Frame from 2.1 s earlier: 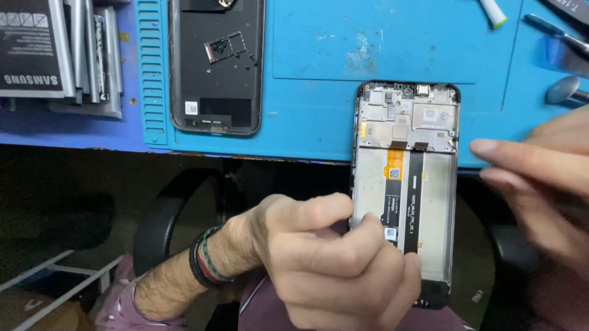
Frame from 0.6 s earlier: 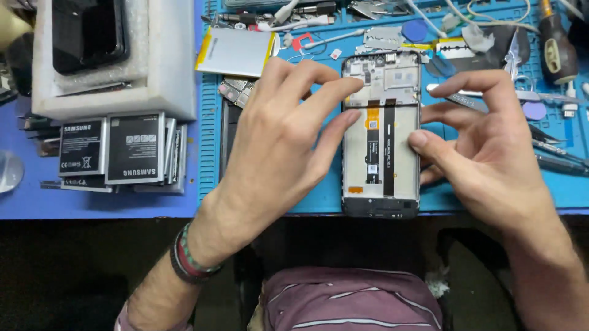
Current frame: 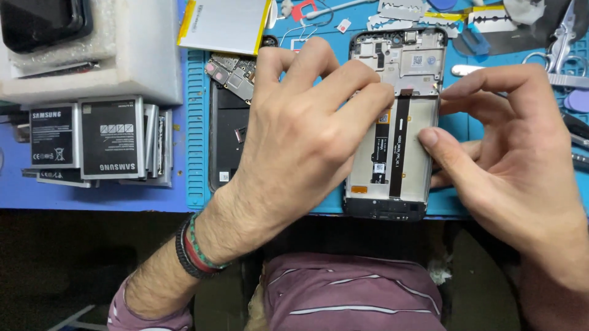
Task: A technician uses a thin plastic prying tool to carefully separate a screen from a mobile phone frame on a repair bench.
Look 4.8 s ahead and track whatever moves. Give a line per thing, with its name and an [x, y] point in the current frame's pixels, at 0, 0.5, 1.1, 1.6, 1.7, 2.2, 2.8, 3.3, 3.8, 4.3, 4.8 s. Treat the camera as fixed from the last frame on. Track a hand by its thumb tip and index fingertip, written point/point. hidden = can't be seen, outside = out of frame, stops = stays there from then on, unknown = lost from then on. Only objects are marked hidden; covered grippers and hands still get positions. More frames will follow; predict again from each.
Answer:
phone frame with cracked black screen: [394, 124] [397, 127] [394, 129] [399, 122] [404, 125] [364, 151] [335, 147] [335, 149] [339, 149] [345, 150] [346, 151]
left hand: [351, 83]/[375, 98] [373, 122]/[380, 120] [379, 161]/[383, 149] [329, 114]/[310, 55] [306, 109]/[272, 27] [260, 63]/[366, 27] [235, 71]/[374, 98] [241, 71]/[372, 103] [262, 86]/[385, 98] [278, 88]/[391, 95] [280, 91]/[383, 93]
right hand: [422, 133]/[462, 91] [427, 133]/[474, 99] [428, 134]/[472, 106] [433, 129]/[444, 118] [435, 131]/[450, 119] [428, 137]/[428, 137] [350, 198]/[359, 139] [363, 127]/[354, 129] [378, 154]/[368, 162] [406, 200]/[388, 188] [403, 252]/[400, 227]

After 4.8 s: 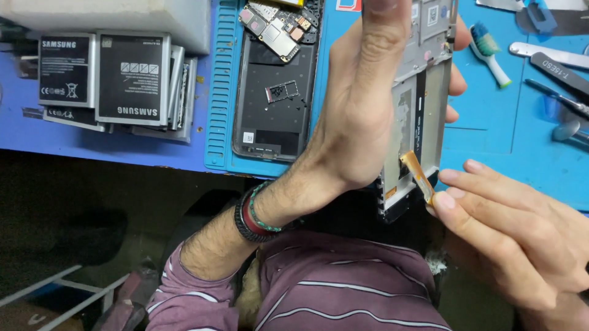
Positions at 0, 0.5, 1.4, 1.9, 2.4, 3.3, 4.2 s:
phone frame with cracked black screen: [419, 101] [401, 106] [398, 106] [391, 94] [465, 26] [426, 53] [493, 43]
left hand: [379, 8]/[462, 44] [359, 21]/[442, 38] [353, 23]/[436, 37] outside/[433, 36] outside [363, 3]/outside [496, 84]/[434, 25]
right hand: [438, 225]/[442, 198] [453, 258]/[453, 232] [451, 251]/[444, 235] [466, 286]/[499, 244] [516, 128]/[584, 101] [475, 150]/[494, 96] [491, 148]/[516, 126]

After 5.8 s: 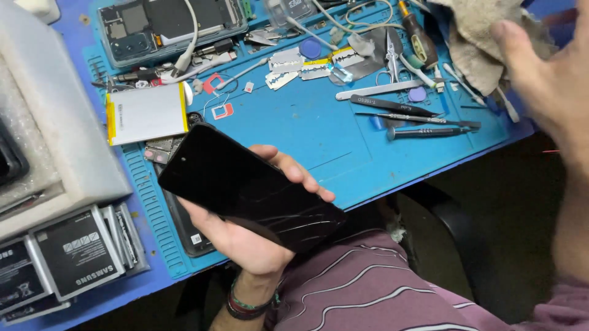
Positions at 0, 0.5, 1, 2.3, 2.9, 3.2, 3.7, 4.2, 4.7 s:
phone frame with cracked black screen: [250, 188] [249, 199] outside [98, 309] [145, 267] [140, 280] [156, 291] [269, 195] [259, 185]
beige cleaning rag: [488, 41] [417, 85] [324, 142] [420, 175] [299, 158] [260, 154] [329, 162] hidden hidden
left hand: [185, 195]/[273, 152] [177, 215]/[273, 163] outside outside/[140, 253] [51, 293]/[168, 212] [42, 319]/[159, 222] outside/[207, 231] [194, 196]/[306, 161] [193, 177]/[295, 155]

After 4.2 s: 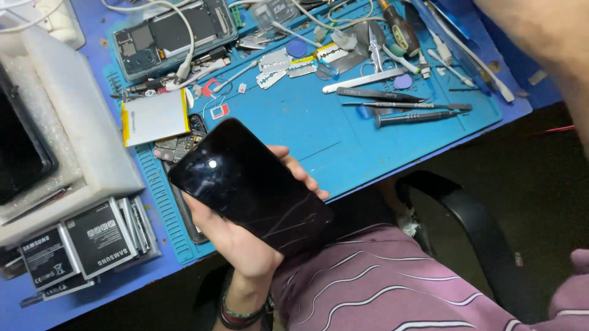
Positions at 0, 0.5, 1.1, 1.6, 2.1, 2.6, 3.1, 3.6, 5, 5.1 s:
bunch of black tweezers and screwdrivers: [403, 106] [403, 106] [365, 97] [378, 59] [357, 27] [341, 23] stops
left hand: [184, 189]/[283, 155] [187, 174]/[277, 151] [193, 174]/[289, 154] [194, 178]/[292, 156] [195, 179]/[292, 157] [193, 179]/[290, 157] [195, 176]/[290, 153] [194, 182]/[291, 154] stops
right hand: [476, 57]/[454, 42] [399, 139]/[371, 71] [391, 111]/[392, 87] [387, 77]/[391, 57] [391, 39]/[395, 11] [406, 92]/[406, 104] [401, 44]/[407, 37] [327, 64]/[326, 48] [356, 85]/[324, 72] [349, 84]/[328, 80]

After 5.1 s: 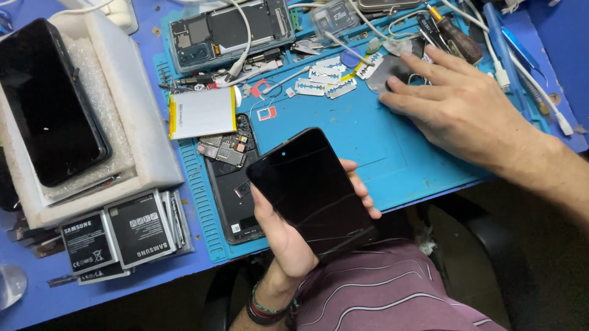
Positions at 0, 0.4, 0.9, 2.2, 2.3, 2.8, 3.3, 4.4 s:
phone frame with cracked black screen: [311, 195] [311, 197] [313, 193] [320, 199] [321, 199] [319, 205] [330, 191] [351, 202]
white battery with yellow edges: [202, 112] [202, 112] [202, 112] [202, 112] [202, 112] [202, 112] [202, 112] [190, 112]
left hand: [250, 185]/[353, 167] [249, 188]/[353, 168] [252, 180]/[353, 166] [258, 191]/[359, 169] [258, 190]/[359, 168] [257, 178]/[358, 169] [273, 163]/[369, 159] [302, 187]/[382, 182]
right hand: [407, 99]/[386, 93] [393, 102]/[388, 93] [413, 115]/[412, 100] [399, 119]/[397, 126] [404, 133]/[398, 132] unknown

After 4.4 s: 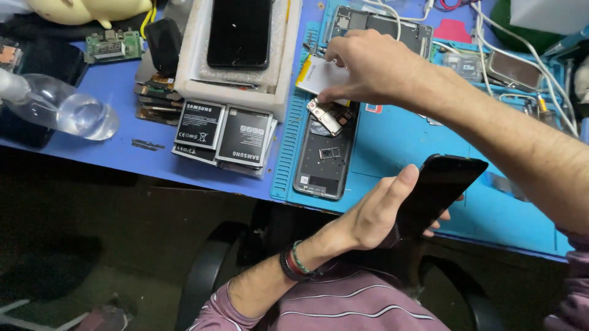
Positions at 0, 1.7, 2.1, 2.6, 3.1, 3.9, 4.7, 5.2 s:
phone frame with cracked black screen: [433, 198] [428, 206] [426, 205] [428, 205] [412, 192] [458, 143] [431, 138] [444, 136]
white battery with yellow edges: [320, 75] [329, 117] stops
razor blade with yellow tape: [476, 116] [476, 116] [474, 116] [466, 118] [537, 93] [490, 160] [467, 126] [470, 122]
left hand: [410, 164]/[458, 198] [403, 173]/[455, 202] [400, 173]/[450, 195] [404, 173]/[453, 195] [379, 157]/[449, 181] [456, 108]/[460, 95] [400, 108]/[443, 113] [418, 104]/[455, 112]

